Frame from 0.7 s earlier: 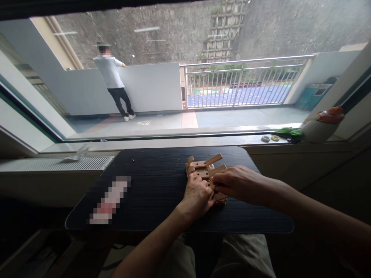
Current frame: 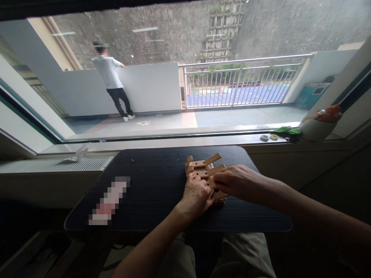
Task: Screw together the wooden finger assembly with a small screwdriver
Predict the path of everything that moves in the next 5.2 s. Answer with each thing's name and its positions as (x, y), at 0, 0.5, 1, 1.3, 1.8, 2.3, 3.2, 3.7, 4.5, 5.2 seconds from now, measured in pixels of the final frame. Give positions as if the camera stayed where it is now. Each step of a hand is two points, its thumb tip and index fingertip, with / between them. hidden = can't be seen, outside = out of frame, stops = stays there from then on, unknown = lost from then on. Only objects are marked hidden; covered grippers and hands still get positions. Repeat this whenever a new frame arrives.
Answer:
wooden finger assembly: (205, 178) (205, 178) (205, 178) (203, 173) (197, 157) (198, 157) stops
small black screwdriver: (214, 189) (215, 188) (217, 188) (214, 180) (204, 159) (203, 150) (204, 155) stops
left hand: (215, 198)/(210, 195) (214, 199)/(210, 195) (217, 197)/(210, 197) (213, 189)/(208, 189) (207, 167)/(202, 168) (192, 160)/(190, 155) (193, 166)/(195, 160) stops
right hand: (219, 183)/(223, 191) (220, 185)/(221, 189) (224, 188)/(219, 189) (217, 177)/(216, 181) (203, 153)/(203, 151) (204, 151)/(200, 146) (206, 149)/(200, 146) (207, 148)/(200, 146) (206, 150)/(200, 146) (208, 148)/(200, 147)

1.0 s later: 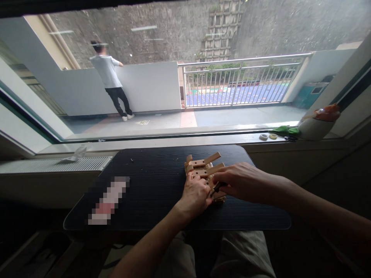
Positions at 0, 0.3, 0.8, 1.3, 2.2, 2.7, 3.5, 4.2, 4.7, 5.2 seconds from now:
wooden finger assembly: (205, 178) (202, 172) (196, 157) stops
small black screwdriver: (216, 187) (213, 179) (203, 159) (202, 149) (204, 154) stops
left hand: (216, 196)/(209, 196) (212, 188)/(207, 188) (206, 166)/(201, 167) (191, 159)/(189, 155) (192, 166)/(194, 160) (193, 165)/(195, 159) (193, 165)/(195, 159) (193, 166)/(195, 160) (193, 166)/(195, 159) (193, 165)/(193, 154)
right hand: (223, 187)/(218, 188) (216, 176)/(215, 180) (202, 152)/(202, 150) (203, 150)/(199, 145) (205, 148)/(199, 146) stops

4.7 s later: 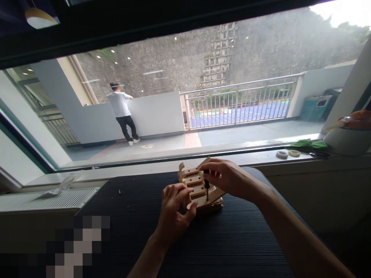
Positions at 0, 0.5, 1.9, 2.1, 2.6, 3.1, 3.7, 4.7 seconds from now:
left hand: (193, 202)/(194, 191) (192, 200)/(190, 183) (189, 209)/(191, 196) (189, 211)/(192, 199) (198, 205)/(203, 200) (202, 209)/(212, 206) stops

